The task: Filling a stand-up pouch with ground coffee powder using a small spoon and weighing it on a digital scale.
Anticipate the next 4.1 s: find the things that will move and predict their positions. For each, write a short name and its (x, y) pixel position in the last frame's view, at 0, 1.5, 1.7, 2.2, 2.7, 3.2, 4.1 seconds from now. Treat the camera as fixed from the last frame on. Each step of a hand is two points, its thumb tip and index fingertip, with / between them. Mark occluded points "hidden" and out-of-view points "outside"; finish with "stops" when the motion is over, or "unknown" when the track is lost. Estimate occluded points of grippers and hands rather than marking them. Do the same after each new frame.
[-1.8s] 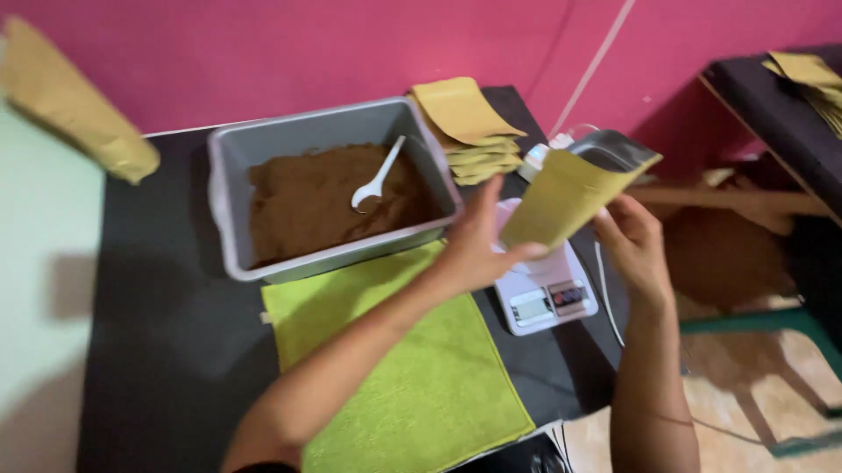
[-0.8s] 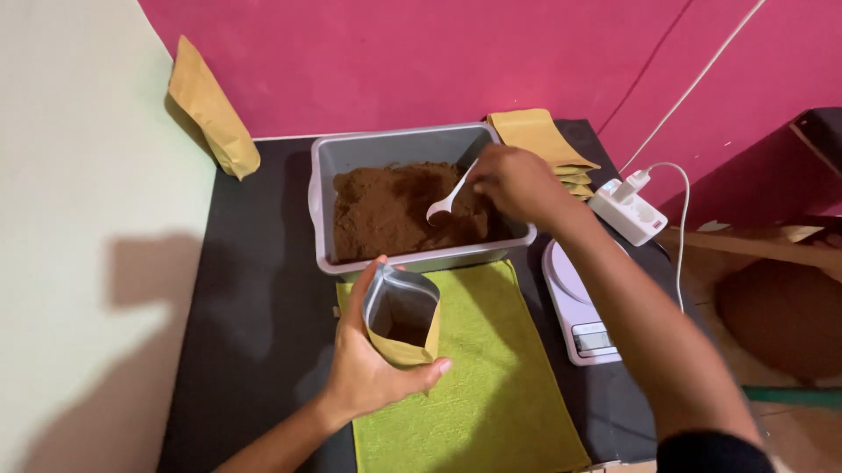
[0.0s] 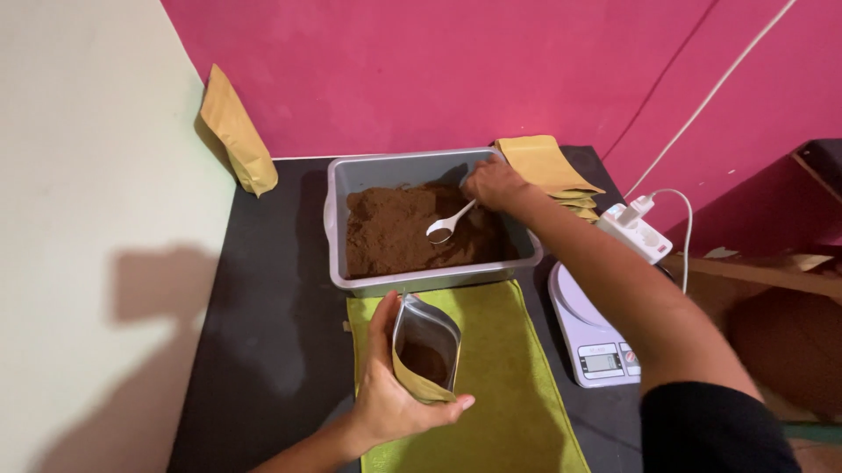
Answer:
open kraft stand-up pouch with foil lining: (425, 357) (368, 271) (346, 247) (361, 216) (376, 188) (323, 204) (449, 316)
small white plastic spoon: (454, 218) (463, 163) (466, 165) (472, 157) (437, 136) (487, 133) (489, 193)
left hand: (461, 397)/(391, 297) (405, 295)/(349, 195) (375, 266)/(330, 169) (377, 243)/(368, 153) (391, 211)/(383, 117) (359, 222)/(295, 132) (500, 342)/(401, 267)
right hand: (477, 189)/(482, 194) (502, 161)/(494, 156) (504, 163)/(495, 159) (510, 156)/(499, 153) (482, 124)/(463, 123) (537, 132)/(522, 129) (514, 334)/(491, 300)

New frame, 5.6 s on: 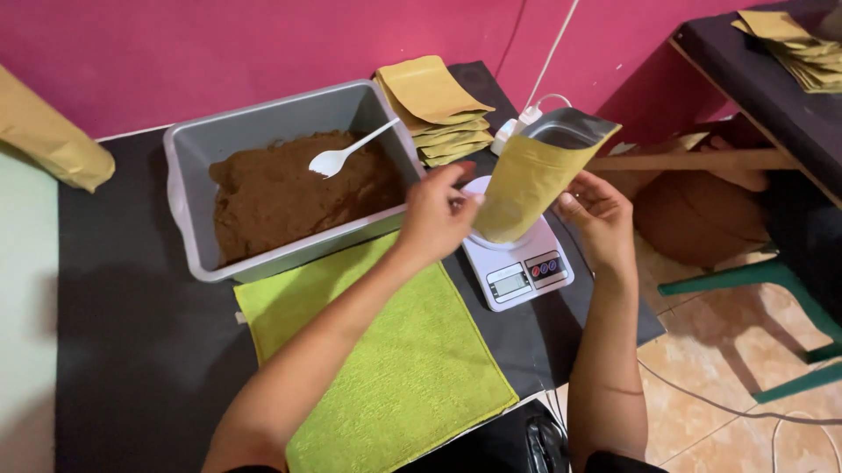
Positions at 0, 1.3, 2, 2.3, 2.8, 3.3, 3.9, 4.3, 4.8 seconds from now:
open kraft stand-up pouch with foil lining: (537, 179) (544, 178) (510, 201) (396, 303) (355, 388) (314, 418) (356, 364) (364, 313) (370, 312)
left hand: (477, 198)/(471, 170) (373, 179)/(380, 153) (466, 225)/(460, 230) (325, 343)/(327, 346) (269, 434)/(265, 415) (257, 438)/(253, 430) (296, 430)/(291, 417) (299, 409)/(293, 406) (327, 403)/(324, 387)
right hand: (558, 197)/(571, 175) (612, 180)/(610, 169) (530, 200)/(530, 197) (437, 309)/(430, 308) (410, 373)/(407, 358) (305, 456)/(209, 368) (416, 375)/(403, 338) (408, 346)/(408, 341) (410, 363)/(412, 354)

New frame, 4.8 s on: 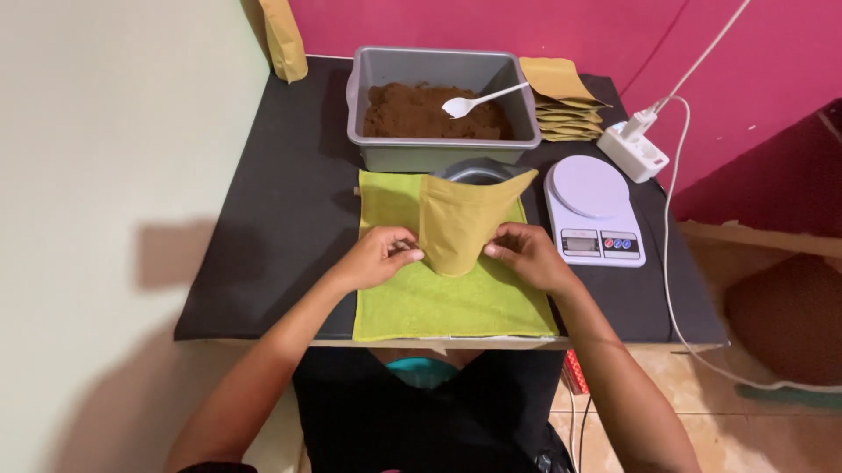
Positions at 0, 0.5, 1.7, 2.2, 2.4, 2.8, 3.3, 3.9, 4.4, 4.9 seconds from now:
open kraft stand-up pouch with foil lining: (464, 219) (464, 230) (462, 235) (469, 227) (465, 233) (529, 103) (466, 240) (473, 228) (506, 145) (463, 238)
left hand: (419, 259)/(419, 251) (421, 268)/(423, 267) (429, 258)/(429, 256) (437, 246)/(436, 234) (432, 264)/(427, 251) (453, 154)/(462, 140) (435, 274)/(430, 265) (436, 258)/(430, 244) (437, 201)/(443, 189) (426, 269)/(425, 257)
right hand: (485, 256)/(489, 250) (487, 271)/(491, 268) (481, 257)/(486, 252) (495, 246)/(495, 216) (491, 254)/(493, 235) (565, 139)/(567, 127) (490, 268)/(491, 252) (488, 260)/(493, 239) (518, 201)/(524, 196) (485, 265)/(484, 245)

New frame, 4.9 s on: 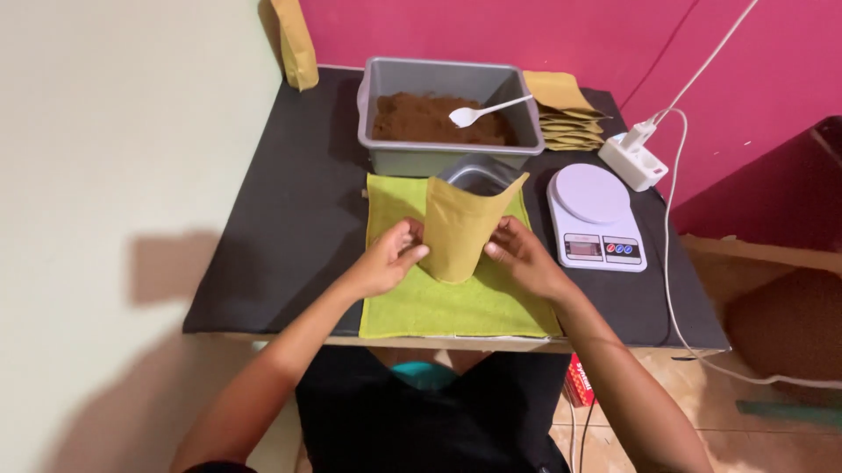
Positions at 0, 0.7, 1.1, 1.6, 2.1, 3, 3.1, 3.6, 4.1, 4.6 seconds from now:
open kraft stand-up pouch with foil lining: (464, 223) (471, 215) (471, 176) (537, 79) (471, 191) (454, 214) (472, 159) (544, 83) (462, 219) (484, 136)
left hand: (428, 252)/(427, 240) (428, 250)/(426, 238) (435, 197)/(429, 186) (459, 129)/(469, 89) (441, 225)/(441, 212) (428, 226)/(427, 220) (436, 177)/(433, 161) (499, 87)/(512, 58) (428, 249)/(431, 227) (437, 188)/(443, 170)
right hand: (486, 248)/(486, 228) (486, 248)/(487, 220) (494, 200)/(498, 195) (561, 150)/(569, 123) (488, 222)/(494, 214) (484, 234)/(487, 227) (503, 188)/(505, 182) (605, 49)/(613, 52) (486, 244)/(492, 230) (504, 189)/(515, 183)

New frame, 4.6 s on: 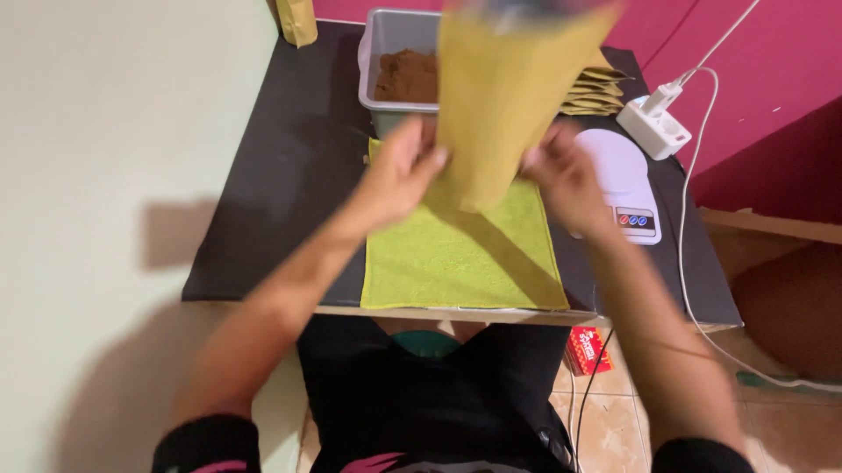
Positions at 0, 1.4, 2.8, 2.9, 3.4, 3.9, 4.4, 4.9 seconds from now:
open kraft stand-up pouch with foil lining: (503, 99) (486, 182) (517, 95) (535, 65) (493, 199) (513, 122) (474, 182) (517, 88)
left hand: (449, 155)/(457, 135) (430, 213)/(437, 196) (446, 150)/(439, 118) (478, 39)/outside (442, 244)/(440, 223) (455, 171)/(459, 156) (424, 218)/(425, 190) (450, 116)/(452, 99)
right hand: (521, 157)/(533, 151) (501, 223)/(495, 185) (530, 153)/(528, 125) (596, 34)/(604, 12) (509, 241)/(512, 222) (523, 174)/(530, 167) (490, 211)/(488, 192) (524, 150)/(522, 129)

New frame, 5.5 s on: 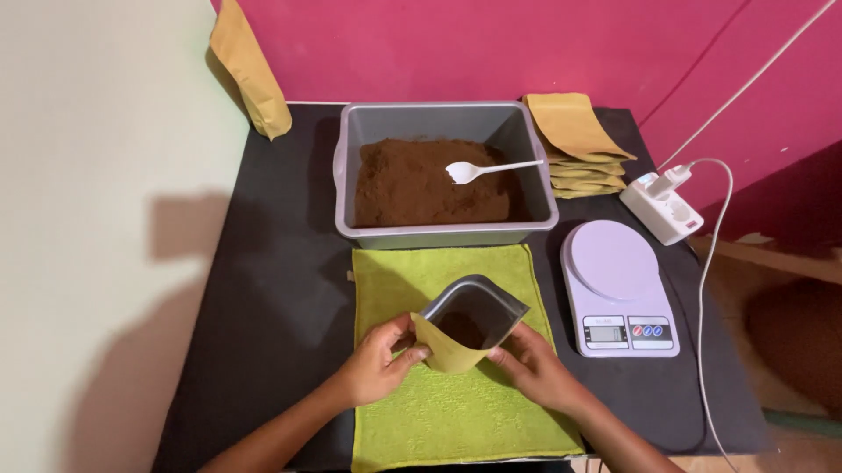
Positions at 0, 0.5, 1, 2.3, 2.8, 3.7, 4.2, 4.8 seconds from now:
open kraft stand-up pouch with foil lining: (463, 331) (534, 297) (476, 337) (566, 258) (474, 333) (463, 334) (542, 268) (485, 301)
left hand: (424, 355)/(433, 334) (447, 312)/(467, 268) (417, 356)/(438, 319) (444, 302)/(477, 250) (420, 354)/(434, 333) (414, 359)/(428, 339) (448, 327)/(436, 330) (428, 347)/(438, 321)
right hand: (486, 356)/(472, 330) (495, 353)/(477, 303) (493, 363)/(485, 323) (498, 347)/(474, 326) (498, 356)/(485, 332) (484, 359)/(471, 343) (516, 330)/(497, 320) (500, 339)/(489, 310)

